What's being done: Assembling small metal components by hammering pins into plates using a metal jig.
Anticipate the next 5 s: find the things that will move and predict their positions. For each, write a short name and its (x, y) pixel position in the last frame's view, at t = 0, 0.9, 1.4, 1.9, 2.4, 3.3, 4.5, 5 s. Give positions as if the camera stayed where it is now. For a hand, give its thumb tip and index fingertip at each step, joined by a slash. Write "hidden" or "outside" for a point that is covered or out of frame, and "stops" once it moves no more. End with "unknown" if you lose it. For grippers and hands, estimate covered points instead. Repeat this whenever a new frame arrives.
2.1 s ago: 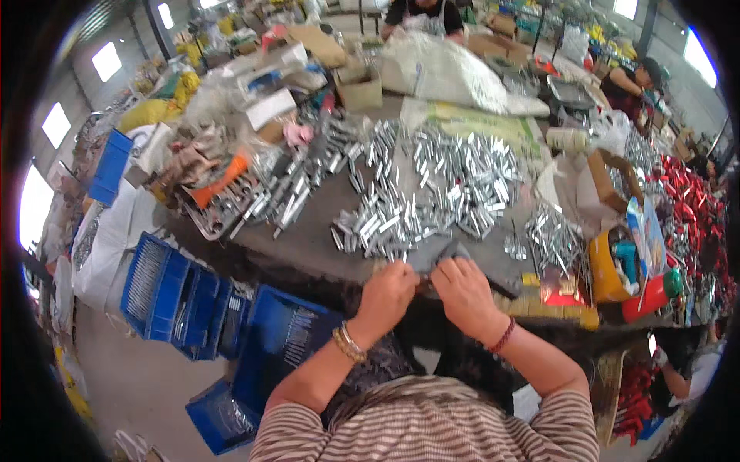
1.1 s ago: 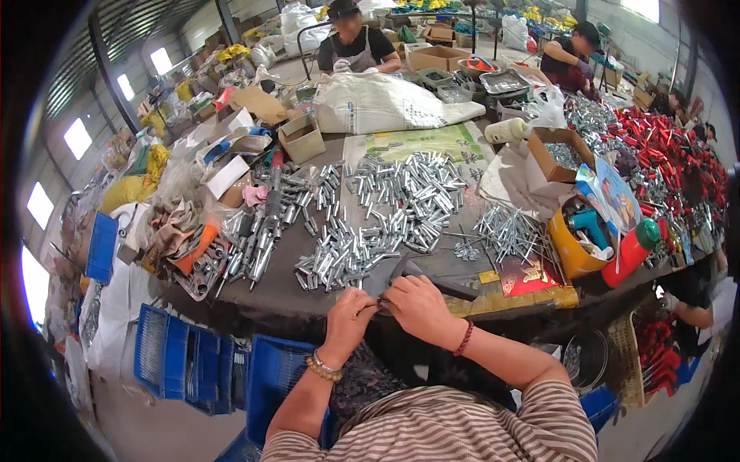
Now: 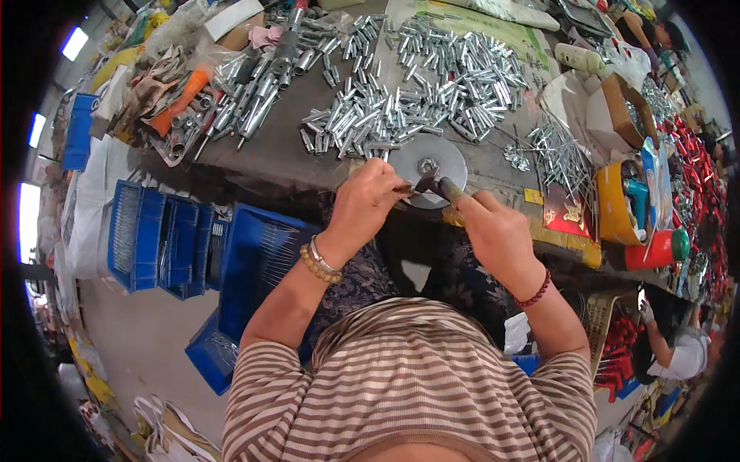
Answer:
dark-handled hammer: (449, 191) (462, 176) stops
metal sleeve with hinged rod: (412, 191) (418, 201) (418, 197) (379, 209) (273, 273) (276, 272) hidden hidden
short silver metal sleeve: hidden hidden hidden hidden hidden hidden (354, 166) (400, 191)
left hand: (398, 194)/(402, 186) (398, 200)/(395, 192) (399, 195)/(389, 166) (375, 206)/(356, 183) (282, 270)/(268, 265) (278, 270)/(270, 270) (351, 168)/(349, 161) (398, 196)/(401, 187)
right hand: (469, 215)/(462, 199) (446, 223)/(452, 213) (426, 238)/(429, 229) (427, 230)/(427, 205) (464, 169)/(468, 161) (480, 177)/(474, 170) (535, 164)/(536, 153) (510, 144)/(512, 144)

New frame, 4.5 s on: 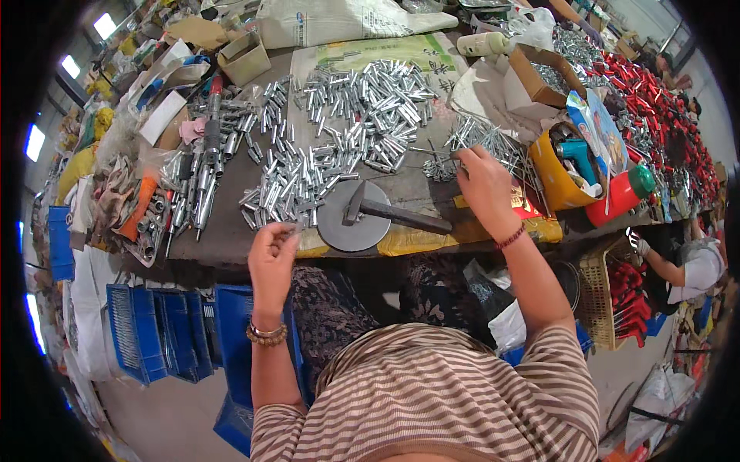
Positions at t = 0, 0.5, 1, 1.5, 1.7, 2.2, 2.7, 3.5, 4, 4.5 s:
short silver metal sleeve: (294, 231) (338, 241) (344, 234) (345, 237) (345, 236) (342, 238) (347, 238) (345, 231) (346, 236) (350, 234)
thin silver metal rod: hidden hidden (369, 228) (364, 235) (363, 233) (372, 234) (376, 234) (353, 230) (353, 236) (373, 231)
left hand: (292, 234)/(288, 228) (338, 246)/(338, 238) (339, 239)/(333, 233) (336, 244)/(334, 236) (335, 243)/(334, 235) (335, 244)/(334, 236) (338, 242)/(336, 236) (337, 238)/(336, 232) (341, 244)/(339, 239) (343, 240)/(340, 236)
right hand: (461, 169)/(459, 158) (433, 158)/(436, 157) (388, 230)/(389, 225) (381, 233)/(381, 229) (381, 231)/(378, 226) (405, 204)/(407, 196) (434, 175)/(437, 171) (357, 224)/(345, 200) (360, 235)/(352, 223) (391, 217)/(388, 202)

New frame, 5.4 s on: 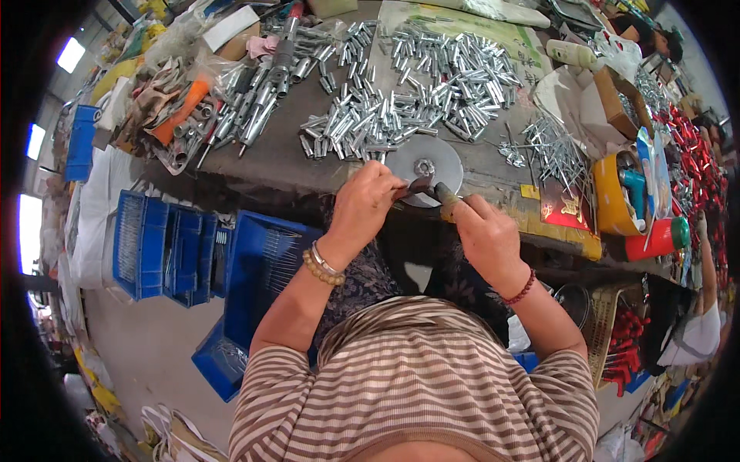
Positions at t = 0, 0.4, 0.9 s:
dark-handled hammer: (445, 195) (452, 173) (452, 185)
right hand: (462, 215)/(459, 203) (463, 196)/(457, 176) (476, 207)/(472, 188)

